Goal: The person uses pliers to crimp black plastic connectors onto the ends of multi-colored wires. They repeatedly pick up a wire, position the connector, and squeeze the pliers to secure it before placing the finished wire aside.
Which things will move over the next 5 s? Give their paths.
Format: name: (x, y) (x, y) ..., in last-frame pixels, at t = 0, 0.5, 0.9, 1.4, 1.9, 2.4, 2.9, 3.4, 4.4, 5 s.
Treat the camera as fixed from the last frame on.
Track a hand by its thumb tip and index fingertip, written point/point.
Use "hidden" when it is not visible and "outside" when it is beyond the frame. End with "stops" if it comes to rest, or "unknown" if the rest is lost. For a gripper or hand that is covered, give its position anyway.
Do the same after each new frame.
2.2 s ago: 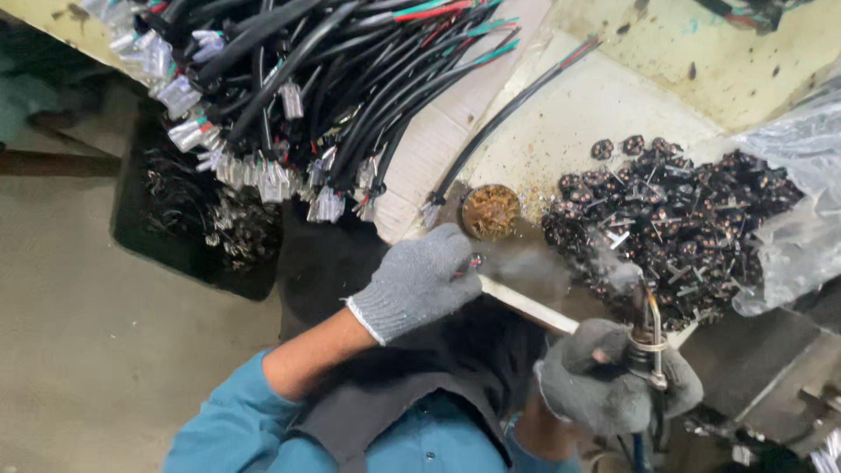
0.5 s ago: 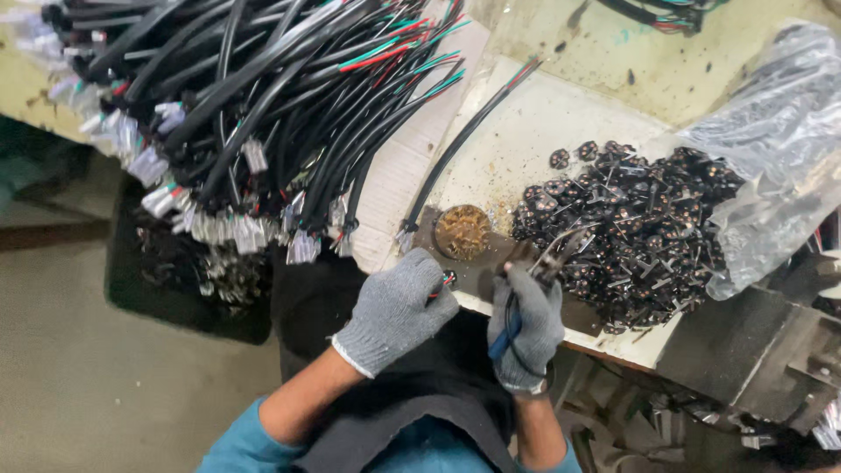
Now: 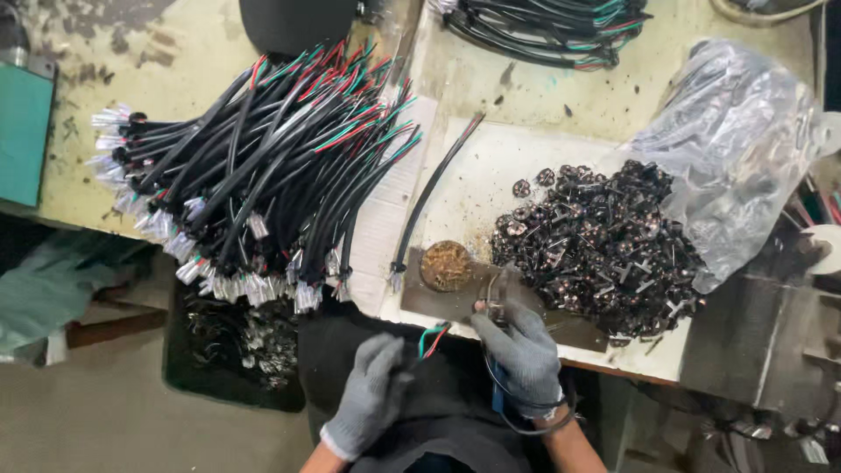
blue-handled soldering iron: (495, 331) (497, 312) (587, 388) (645, 347) (549, 347) (543, 350) (537, 352) (538, 338) (546, 384) (541, 380)
black cable with colored wires: (410, 361) outside hidden hidden hidden hidden hidden hidden hidden hidden
black cable with colored wires: (426, 193) (422, 189) (419, 185) (443, 373) (458, 353) (468, 353) (449, 362) (414, 320) (449, 338) (451, 337)
round black connector: (496, 296) (496, 296) (495, 295) (495, 295) (495, 295) (495, 295) (495, 295) (492, 298) hidden (461, 308)
left hand: (410, 368)/(409, 341) outside (439, 175)/(436, 167) (454, 373)/(461, 367) (467, 361)/(468, 357) (467, 350)/(470, 349) (465, 358)/(459, 353) (439, 314)/(434, 312) (471, 332)/(461, 324) (472, 335)/(460, 328)
right hand: (485, 331)/(477, 311) (481, 311)/(485, 295) (526, 352)/(531, 341) (513, 370)/(526, 356) (507, 356)/(548, 319) (503, 358)/(533, 328) (488, 350)/(523, 319) (501, 320)/(520, 308) (525, 375)/(529, 360) (525, 365)/(526, 355)

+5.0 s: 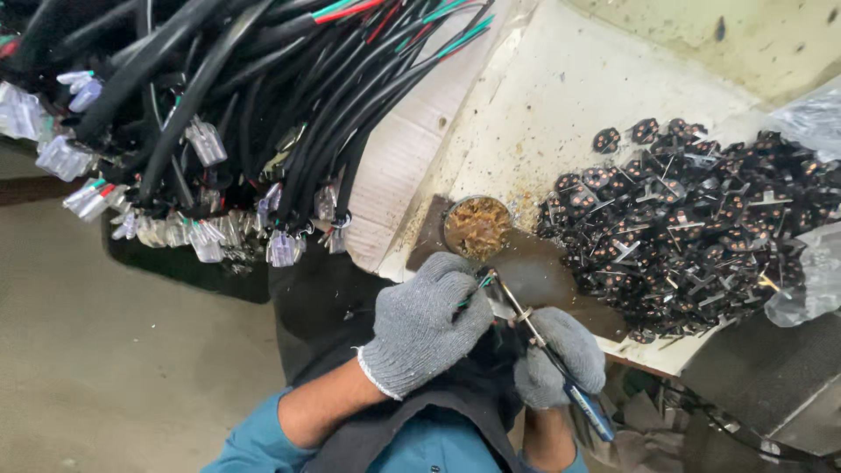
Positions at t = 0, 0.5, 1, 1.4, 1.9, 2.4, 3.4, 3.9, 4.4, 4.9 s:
blue-handled soldering iron: (547, 352) (552, 351) (552, 361) (531, 360) (549, 359) (545, 356) (630, 364) (541, 310) (576, 352) (594, 351)
black cable with colored wires: (464, 304) (466, 305) (466, 311) (464, 310) (463, 308) (463, 307) (461, 305) (405, 289) (435, 295) (440, 301)
round black connector: (486, 275) (487, 277) (488, 282) (486, 278) (485, 278) (487, 279) (452, 267) (434, 261) (461, 269) (466, 275)
left hand: (487, 301)/(474, 290) (490, 303)/(474, 291) (494, 311)/(474, 297) (491, 309)/(473, 298) (492, 310)/(471, 296) (490, 307)/(472, 294) (483, 297)/(474, 289) (431, 278)/(417, 276) (455, 289)/(442, 286) (459, 296)/(446, 295)
right hand: (534, 335)/(534, 319) (541, 339)/(541, 320) (532, 344)/(535, 325) (518, 346)/(523, 327) (528, 331)/(528, 318) (529, 335)/(532, 319) (566, 316)/(576, 292) (532, 304)/(541, 265) (573, 337)/(562, 317) (572, 319)/(569, 297)

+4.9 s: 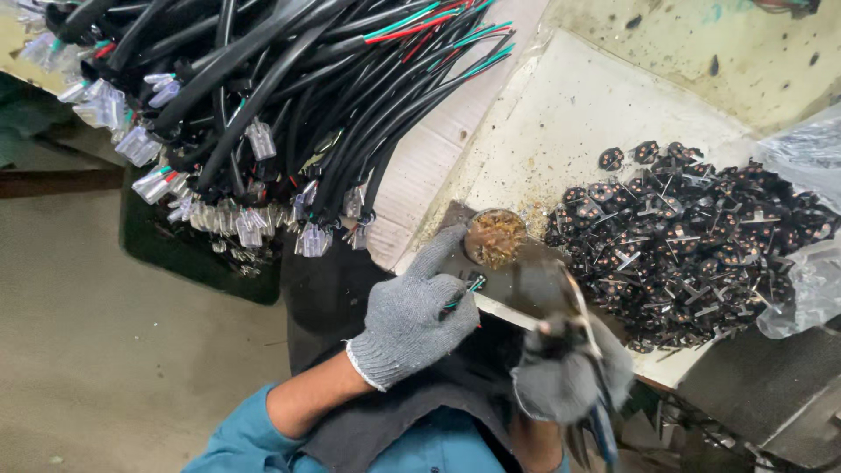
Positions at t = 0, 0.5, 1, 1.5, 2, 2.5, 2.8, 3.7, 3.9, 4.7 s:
blue-handled soldering iron: (594, 361) (549, 346) (566, 355) (602, 331) (571, 357) (545, 345) (571, 326) (500, 316) (514, 322) (545, 368)
black cable with colored wires: (451, 304) (448, 303) (466, 296) (457, 302) (478, 327) (472, 327) (442, 283) (466, 279) (460, 287) (467, 291)
round black connector: (476, 280) (474, 277) (487, 287) (487, 288) (496, 311) (484, 303) (471, 267) (477, 272) (477, 273) (477, 282)
left hand: (469, 300)/(456, 298) (472, 297)/(460, 290) (476, 309)/(466, 302) (475, 311)/(468, 291) (480, 348)/(481, 328) (482, 342)/(478, 328) (463, 276)/(458, 270) (469, 290)/(469, 281) (472, 292)/(464, 284) (480, 308)/(459, 293)
right hand: (574, 329)/(572, 308) (547, 323)/(540, 302) (562, 325)/(523, 304) (536, 317)/(543, 301) (510, 342)/(573, 324) (505, 324)/(563, 315) (524, 297)/(570, 298) (476, 296)/(496, 284) (484, 295)/(496, 291) (526, 350)/(525, 332)

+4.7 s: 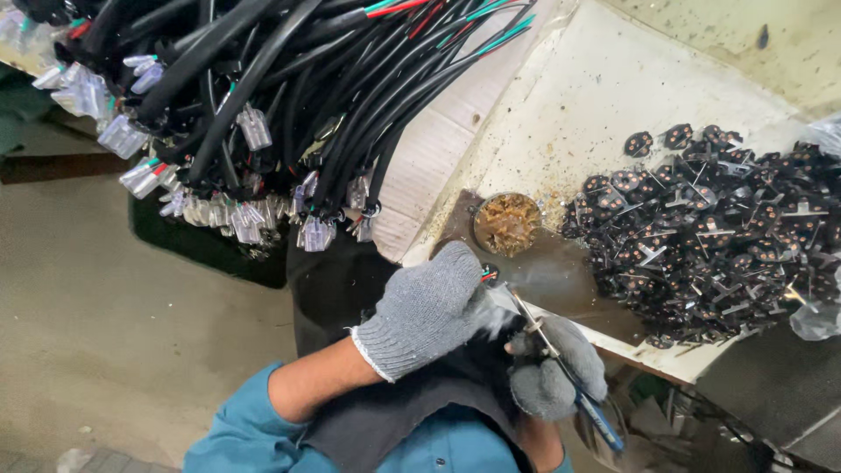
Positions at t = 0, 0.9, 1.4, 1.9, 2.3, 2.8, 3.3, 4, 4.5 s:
blue-handled soldering iron: (559, 361) (538, 362) (543, 359) (546, 356) (529, 363) (537, 354) (529, 355) (574, 339) (606, 262)
left hand: (492, 299)/(470, 283) (492, 295)/(474, 284) (493, 295)/(472, 285) (494, 301)/(478, 285) (495, 297)/(479, 287) (497, 293)/(475, 280) (493, 292)/(476, 278) (490, 289)/(480, 272) (496, 285)/(483, 270)
right hand: (539, 343)/(539, 324) (517, 340)/(517, 326) (530, 333)/(526, 323) (535, 342)/(529, 322) (524, 336)/(523, 326) (515, 331)/(515, 322) (516, 324)/(507, 315) (575, 308)/(568, 291) (578, 242)/(604, 230)

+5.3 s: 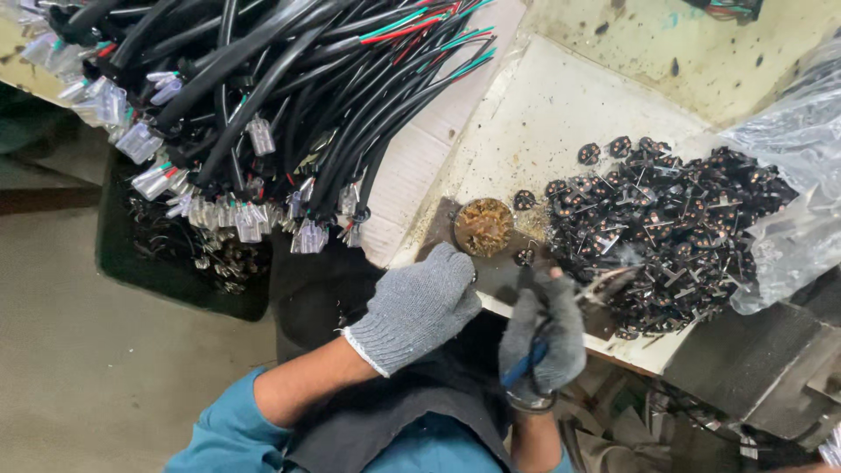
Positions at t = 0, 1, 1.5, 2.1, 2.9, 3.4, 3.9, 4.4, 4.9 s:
blue-handled soldering iron: (559, 322) (554, 286) (557, 361) (524, 315) (509, 297) (512, 300) (546, 340) (682, 359) (531, 329)
black cable with colored wires: (469, 281) (446, 273) (448, 273) (450, 276) (413, 370) hidden hidden hidden hidden
black cable with colored wires: hidden hidden hidden hidden hidden hidden (327, 102) (424, 329) (458, 323)
round black connector: (473, 276) (453, 263) (454, 267) (456, 270) (465, 337) hidden hidden hidden hidden
round black connector: (524, 256) hidden hidden hidden hidden hidden (504, 267) stops
left hand: (475, 294)/(461, 279) (454, 280)/(441, 269) (451, 282)/(441, 274) (459, 291)/(446, 281) (398, 368)/(421, 344) unknown
right hand: (535, 278)/(556, 263) (518, 266)/(520, 255) (536, 320)/(542, 316) (514, 286)/(523, 279) (495, 275)/(504, 264) (494, 274)/(512, 261) (522, 302)/(527, 299) (494, 346)/(530, 328) (493, 324)/(542, 289)

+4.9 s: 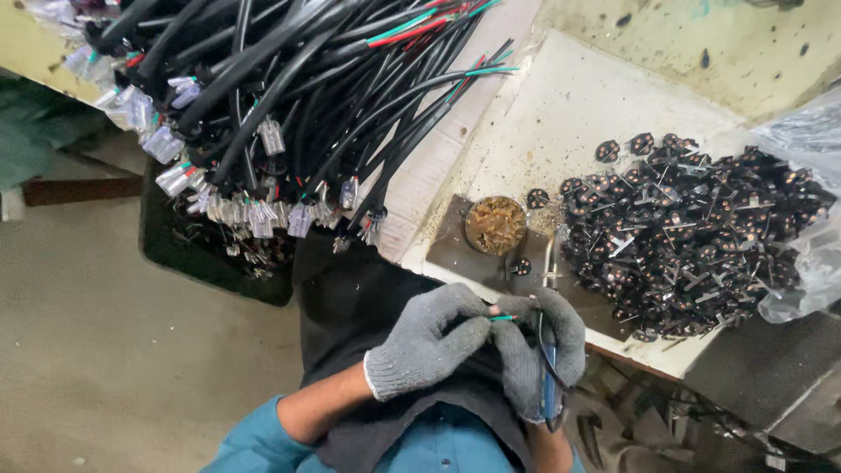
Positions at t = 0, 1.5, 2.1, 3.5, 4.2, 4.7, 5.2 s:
blue-handled soldering iron: (548, 328) (526, 364) (550, 324) (548, 357) (546, 357) (551, 359) (554, 356)
black cable with colored wires: (473, 319) (465, 294) (453, 293) (468, 303) stops
round black connector: (520, 267) (520, 267) (492, 270) (494, 274) stops
left hand: (486, 328)/(483, 320) (475, 290)/(470, 286) (479, 287)/(470, 278) (497, 298)/(484, 284) stops
right hand: (508, 322)/(560, 289) (493, 324)/(514, 312) (528, 317)/(561, 296) (535, 341)/(540, 323) (531, 336)/(534, 322) (533, 341)/(537, 323) (541, 342)/(544, 323)

